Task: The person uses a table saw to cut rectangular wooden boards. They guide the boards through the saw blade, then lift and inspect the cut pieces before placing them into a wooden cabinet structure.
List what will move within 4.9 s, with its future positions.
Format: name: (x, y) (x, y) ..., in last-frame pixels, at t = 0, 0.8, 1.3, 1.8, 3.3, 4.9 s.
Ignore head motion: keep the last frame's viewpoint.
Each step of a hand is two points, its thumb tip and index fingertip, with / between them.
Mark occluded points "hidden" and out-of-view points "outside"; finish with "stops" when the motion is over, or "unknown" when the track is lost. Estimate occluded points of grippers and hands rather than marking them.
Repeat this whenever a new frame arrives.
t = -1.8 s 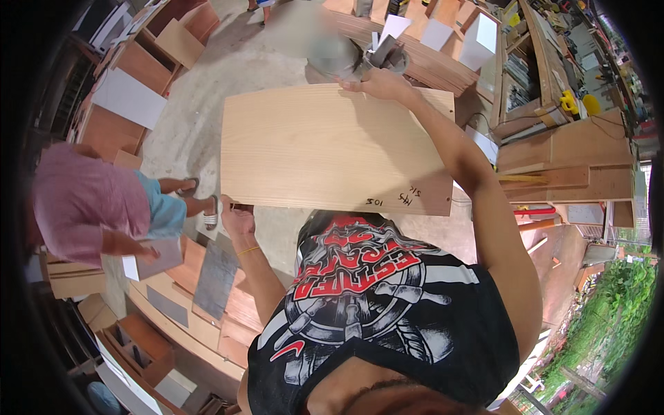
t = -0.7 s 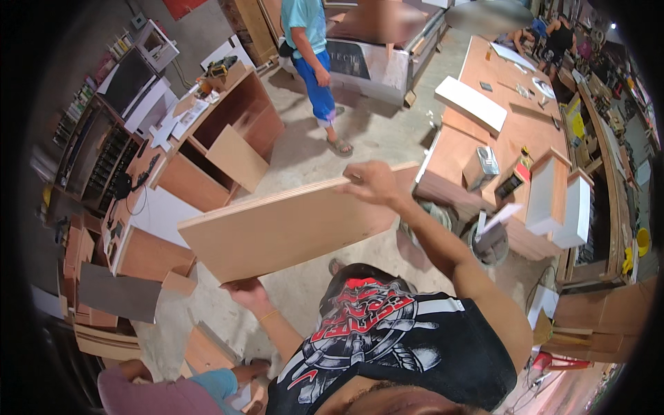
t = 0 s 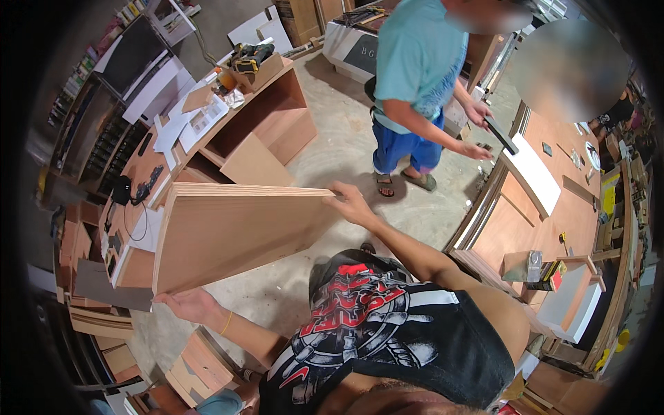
light plywood board with handwritten numbers: (244, 234) (311, 65) (391, 16) (443, 4) (466, 29) outside
plywood board with reddish-brown face: (247, 187) (296, 62) (378, 6) outside (472, 31) (486, 21)
left hand: (154, 297)/(151, 277) (228, 60)/(239, 56) outside outside (445, 21)/(442, 20) outside
right hand: (322, 200)/(326, 192) (369, 97)/(372, 96) (431, 53)/(432, 56) (469, 35)/(470, 39) (477, 48)/(478, 58) outside

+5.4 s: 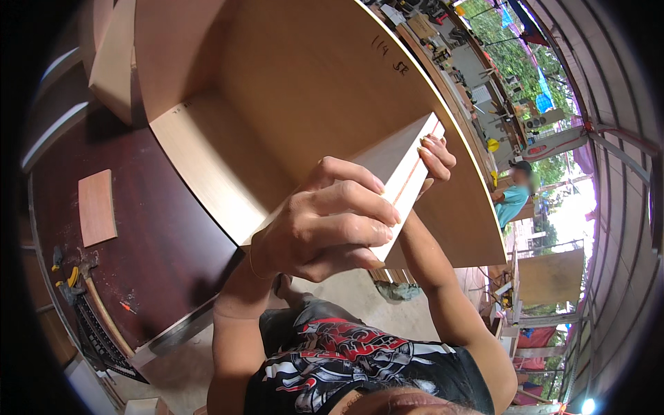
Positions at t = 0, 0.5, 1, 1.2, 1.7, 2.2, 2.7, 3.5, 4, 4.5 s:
light plywood board with handwritten numbers: (410, 189) (406, 198) (384, 197) (354, 205) (349, 220) (369, 225) (391, 325) (475, 327) (510, 324) (509, 307)
plywood board with reddish-brown face: (386, 166) (377, 173) (339, 141) (321, 123) (307, 103) (267, 102) (267, 102) hidden hidden hidden
left hand: (384, 271)/(382, 238) (387, 283)/(385, 246) (353, 259)/(333, 189) (329, 254)/(280, 207) (316, 253)/(282, 236) (345, 261)/(316, 245) (388, 355)/(390, 342) (480, 320)/(479, 315) (516, 316)/(516, 311) (516, 290)/(514, 288)
right hand: (424, 183)/(420, 154) (424, 189)/(421, 158) (407, 169)/(405, 142) (398, 162)/(400, 135) (393, 174)/(406, 144) (423, 266)/(455, 245) (388, 348)/(385, 348) (381, 397)/(376, 397) (430, 366)/(426, 366) (497, 333)/(493, 329)

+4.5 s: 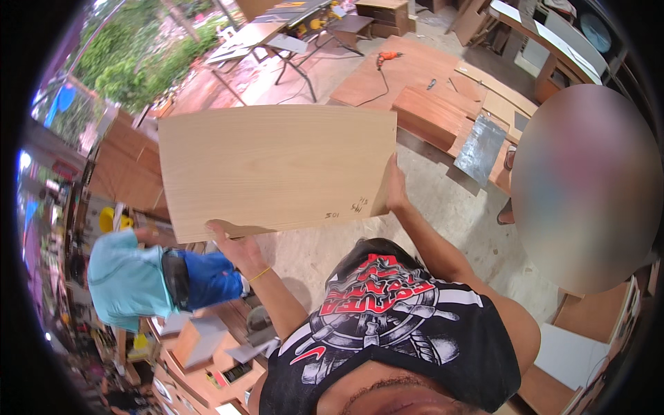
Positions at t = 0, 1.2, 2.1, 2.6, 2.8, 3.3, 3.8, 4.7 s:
light plywood board with handwritten numbers: (280, 169) (311, 45) (322, 9) (324, 8) (327, 11) (328, 10) (338, 23) (311, 5)
left hand: (208, 228)/(214, 215) (285, 59)/(283, 60) (319, 15)/(317, 18) (326, 13)/(325, 15) (329, 17)/(328, 18) (329, 15)/(330, 16) (328, 8)/(328, 13) (319, 13)/(314, 9)
right hand: (388, 157)/(375, 159) (363, 33)/(366, 42) outside outside outside/(360, 3) outside/(355, 2) (354, 14)/(355, 20) (359, 16)/(361, 22)

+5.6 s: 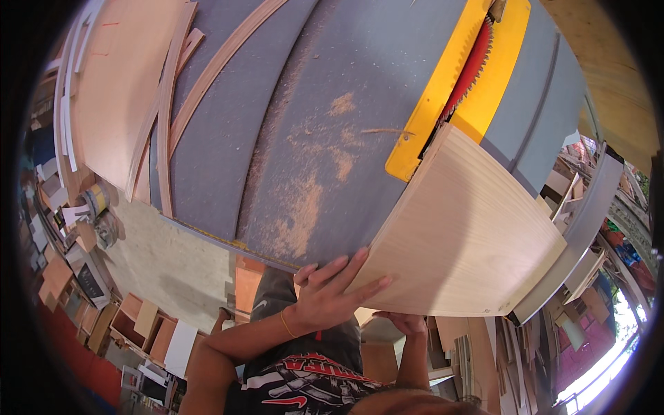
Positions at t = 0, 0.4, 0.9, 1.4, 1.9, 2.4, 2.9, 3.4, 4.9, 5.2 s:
light plywood board with handwritten numbers: (465, 233) (468, 231) (470, 234) (469, 236) (463, 249) (457, 256) (458, 255) (456, 251) (451, 223) (450, 223)
left hand: (360, 286)/(385, 277) (362, 289)/(383, 279) (361, 293)/(383, 284) (360, 295)/(382, 285) (351, 305)/(370, 294) (355, 309)/(368, 296) (356, 307)/(369, 294) (352, 306)/(367, 295) (337, 284)/(328, 244) (335, 285)/(329, 245)

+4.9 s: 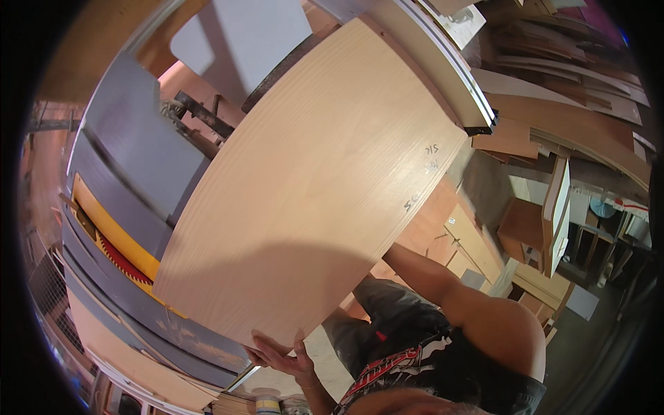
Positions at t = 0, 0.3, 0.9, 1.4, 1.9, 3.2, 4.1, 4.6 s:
light plywood board with handwritten numbers: (311, 187) (313, 186) (310, 188) (276, 236) (270, 180) (295, 194) (288, 212) (281, 204)
left hand: (298, 337)/(252, 338) (298, 338)/(252, 338) (303, 329)/(250, 332) (308, 319)/(258, 319) (287, 325)/(279, 319) (269, 303)/(268, 296) (332, 261)/(353, 251) (328, 253)/(351, 240)
right hand: (334, 209)/(336, 202) (334, 201)/(338, 195) (351, 199)/(352, 191) (289, 192)/(285, 156) (257, 142)/(251, 92) (249, 150)/(248, 102) (235, 162)/(232, 117) (231, 148)/(227, 107)

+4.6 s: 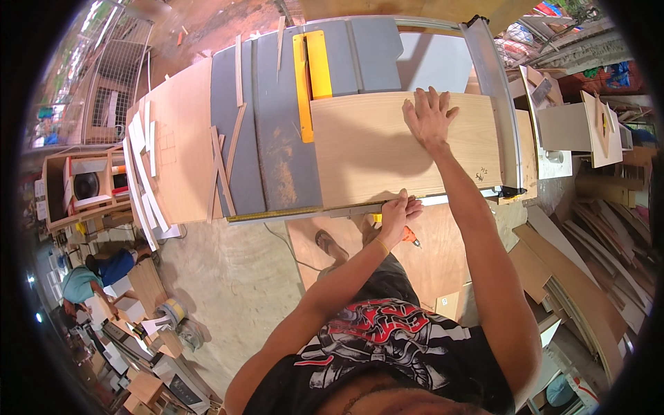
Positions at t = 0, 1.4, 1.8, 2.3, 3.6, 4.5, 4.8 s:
light plywood board with handwritten numbers: (407, 147) (405, 135) (405, 132) (405, 129) (405, 123) (404, 118) (403, 117)
left hand: (404, 190)/(415, 199) (403, 177)/(414, 187) (402, 174)/(413, 184) (401, 172)/(413, 183) (402, 165)/(412, 176) (401, 160)/(412, 171) (401, 159)/(412, 170)
right hand: (411, 106)/(421, 92) (408, 95)/(419, 81) (408, 93)/(419, 78) (407, 90)/(417, 76) (406, 85)/(416, 71) (405, 81)/(416, 66) (404, 80)/(415, 65)

